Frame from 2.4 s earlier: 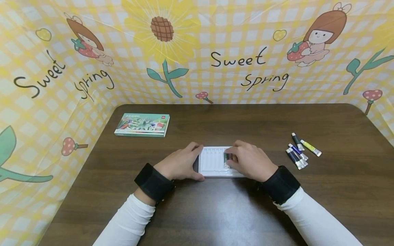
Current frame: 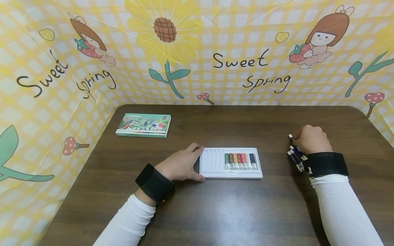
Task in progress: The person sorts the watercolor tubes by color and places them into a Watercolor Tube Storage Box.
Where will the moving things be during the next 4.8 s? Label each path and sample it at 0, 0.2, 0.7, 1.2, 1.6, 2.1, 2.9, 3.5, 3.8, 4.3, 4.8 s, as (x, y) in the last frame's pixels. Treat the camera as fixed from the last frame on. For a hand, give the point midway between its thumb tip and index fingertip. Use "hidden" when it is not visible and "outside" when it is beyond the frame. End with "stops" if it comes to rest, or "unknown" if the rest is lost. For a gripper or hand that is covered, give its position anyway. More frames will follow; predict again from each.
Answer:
dark green paint tube: (292, 140) (293, 140) (293, 140) (292, 138) (288, 136) (271, 137) (242, 147) (228, 158) (226, 158) (223, 160) (223, 160)
right hand: (288, 139) (288, 139) (288, 139) (286, 138) (281, 136) (264, 138) (236, 148) (221, 155) (219, 156) (217, 155) (216, 160)

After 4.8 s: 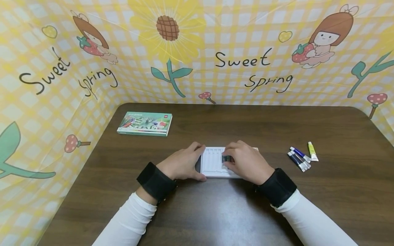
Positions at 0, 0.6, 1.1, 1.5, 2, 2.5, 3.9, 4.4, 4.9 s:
right hand: (217, 160) (217, 160) (217, 160) (217, 160) (238, 145) (277, 135) (290, 147) (292, 144) (294, 145)

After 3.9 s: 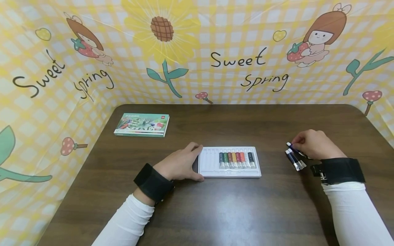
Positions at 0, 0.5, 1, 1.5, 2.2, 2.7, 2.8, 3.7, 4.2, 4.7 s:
bright blue paint tube: (295, 149) (298, 146) (298, 146) (295, 145) (288, 141) (262, 143) (256, 145) (223, 156) (219, 156) (217, 158)
right hand: (287, 146) (288, 143) (291, 144) (290, 144) (282, 141) (256, 145) (250, 147) (215, 155) (211, 157) (209, 157)

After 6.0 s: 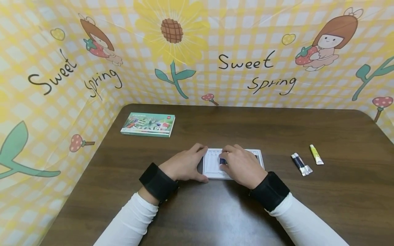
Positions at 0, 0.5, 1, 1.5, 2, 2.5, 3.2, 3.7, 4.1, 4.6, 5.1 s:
right hand: (214, 162) (229, 148) (270, 148) (292, 152) (293, 155) (296, 154) stops

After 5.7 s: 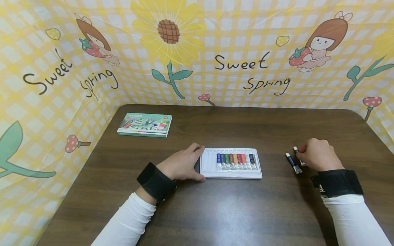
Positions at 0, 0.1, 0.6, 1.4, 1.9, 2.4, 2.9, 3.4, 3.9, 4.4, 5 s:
navy blue paint tube: (293, 163) (293, 163) (293, 163) (293, 160) (290, 156) (287, 155) (267, 152) (236, 150) (218, 156) (216, 158) (215, 160)
right hand: (291, 155) (291, 155) (287, 153) (282, 155) (282, 155) (278, 154) (258, 153) (227, 151) (210, 155) (207, 156) (208, 159)

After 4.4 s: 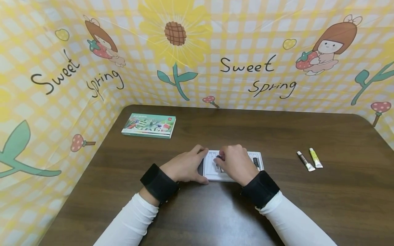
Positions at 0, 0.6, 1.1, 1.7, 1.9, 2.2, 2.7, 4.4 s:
right hand: (211, 158) (212, 161) (212, 161) (212, 161) (214, 158) (235, 152) (280, 145) (310, 154)

